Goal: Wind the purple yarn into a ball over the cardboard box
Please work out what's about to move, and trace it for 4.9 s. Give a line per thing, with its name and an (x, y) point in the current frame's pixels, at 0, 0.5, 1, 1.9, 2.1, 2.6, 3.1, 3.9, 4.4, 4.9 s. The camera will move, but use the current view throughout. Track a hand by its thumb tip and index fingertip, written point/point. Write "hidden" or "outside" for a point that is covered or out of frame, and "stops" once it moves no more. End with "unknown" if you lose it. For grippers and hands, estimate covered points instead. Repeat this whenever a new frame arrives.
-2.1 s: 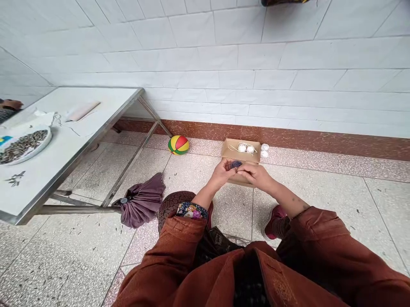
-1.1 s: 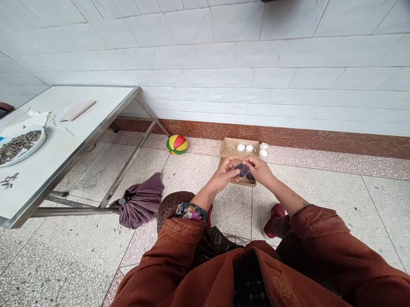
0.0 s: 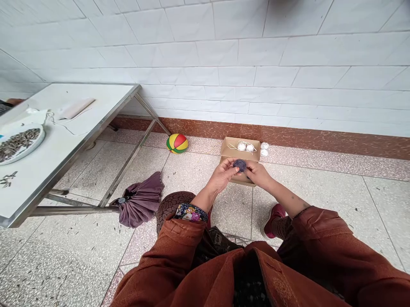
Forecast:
purple yarn ball: (240, 165) (243, 173) (234, 162) (239, 172) (242, 173) (233, 163) (241, 172) (242, 178) (226, 164) (228, 171)
left hand: (240, 169)/(238, 161) (244, 177)/(242, 163) (236, 166)/(233, 159) (242, 175)/(240, 167) (239, 171)/(242, 159) (234, 164)/(233, 157) (242, 172)/(239, 159) (244, 180)/(241, 170) (226, 167)/(225, 162) (235, 175)/(229, 168)
right hand: (242, 168)/(239, 170) (244, 161)/(243, 164) (239, 173)/(239, 175) (241, 166)/(242, 169) (243, 163)/(243, 166) (243, 169)/(241, 171) (242, 162)/(241, 165) (236, 169)/(238, 169) (235, 172)/(234, 174) (232, 178)/(234, 180)

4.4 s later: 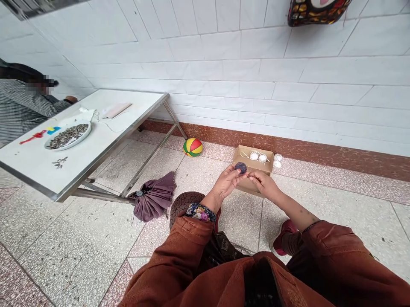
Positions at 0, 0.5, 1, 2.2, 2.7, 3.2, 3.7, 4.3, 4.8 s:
purple yarn ball: (241, 168) (243, 175) (254, 172) (251, 170) (254, 166) (256, 169) (250, 164) (258, 171) (246, 164)
left hand: (241, 171)/(241, 166) (249, 180)/(244, 172) (254, 176)/(254, 160) (257, 176)/(252, 166) (256, 174)/(255, 161) (257, 171)/(260, 160) (256, 169)/(251, 160) (261, 175)/(260, 160) (249, 168)/(248, 158)
right hand: (249, 177)/(248, 179) (246, 182)/(248, 185) (256, 163)/(256, 169) (255, 168)/(256, 171) (260, 161)/(257, 165) (262, 165)/(260, 166) (255, 172)/(254, 175) (259, 163)/(259, 167) (251, 173)/(250, 176)

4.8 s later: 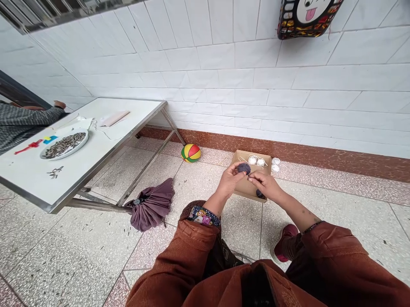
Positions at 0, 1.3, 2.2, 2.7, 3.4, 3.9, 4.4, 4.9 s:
purple yarn ball: (244, 169) (241, 170) (249, 172) (254, 178) (251, 171) (254, 175) (255, 178) (250, 171)
left hand: (247, 174)/(246, 163) (246, 175)/(241, 166) (252, 178)/(246, 170) (256, 184)/(251, 174) (252, 176)/(247, 168) (255, 181)/(251, 172) (258, 185)/(253, 175) (255, 176)/(251, 167)
right hand: (249, 178)/(249, 181) (246, 183)/(246, 186) (251, 170)/(251, 175) (253, 166)/(253, 170) (251, 170)/(253, 176) (255, 165)/(255, 170) (257, 166)/(257, 170) (255, 173)/(253, 175)

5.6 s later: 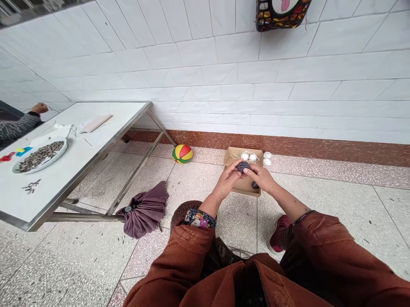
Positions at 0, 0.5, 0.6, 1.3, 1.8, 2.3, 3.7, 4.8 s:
purple yarn ball: (243, 167) (239, 166) (239, 167) (245, 173) (241, 173) (236, 168) stops
left hand: (244, 173)/(245, 160) (242, 170)/(238, 163) (242, 171)/(238, 164) (244, 174)/(243, 170) (245, 178)/(241, 170) (239, 171)/(232, 165) (242, 177)/(235, 171) (238, 172)/(232, 167)
right hand: (243, 169)/(244, 175) (242, 175)/(242, 177) (244, 175)/(244, 178) (246, 165)/(248, 171) (245, 170)/(246, 173) (240, 178)/(241, 181) (240, 175)/(239, 177) (239, 178)/(241, 181)

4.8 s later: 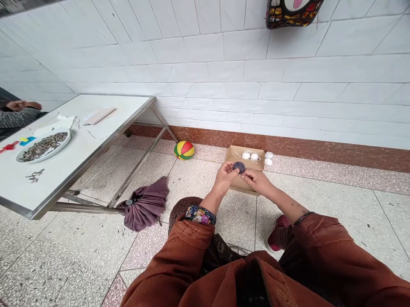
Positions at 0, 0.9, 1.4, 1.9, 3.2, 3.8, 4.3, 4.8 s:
purple yarn ball: (239, 168) (236, 167) (235, 166) (238, 171) (242, 175) (244, 171) (245, 169) (250, 178)
left hand: (241, 170)/(234, 165) (239, 170)/(233, 165) (238, 168)/(232, 163) (237, 172)/(235, 166) (247, 180)/(245, 167) (246, 173)/(246, 165) (248, 173)/(246, 162) (253, 181)/(248, 174)
right hand: (241, 176)/(243, 180) (240, 175)/(239, 178) (239, 180)/(240, 183) (241, 171)/(242, 176) (244, 170)/(245, 173) (248, 172)/(249, 177) (249, 171)/(251, 177) (251, 171)/(252, 174)

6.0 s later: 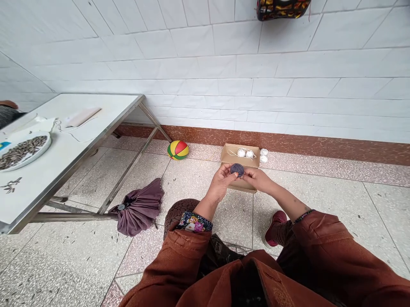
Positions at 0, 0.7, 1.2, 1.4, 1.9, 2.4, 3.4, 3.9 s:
purple yarn ball: (237, 171) (231, 146) (233, 150) (234, 152) (233, 151) (234, 158) (237, 166) (233, 164)
left hand: (238, 173)/(234, 166) (238, 148)/(232, 142) (233, 152)/(230, 147) (240, 159)/(236, 151) (235, 154)/(231, 148) (234, 160)/(229, 153) (241, 173)/(237, 162) (237, 168)/(232, 159)
right hand: (239, 176)/(241, 180) (237, 164)/(239, 169) (237, 160)/(238, 165) (237, 158)/(237, 162) (234, 165)/(235, 169) (235, 163)/(237, 168) (242, 161)/(242, 165) (235, 177)/(235, 180)

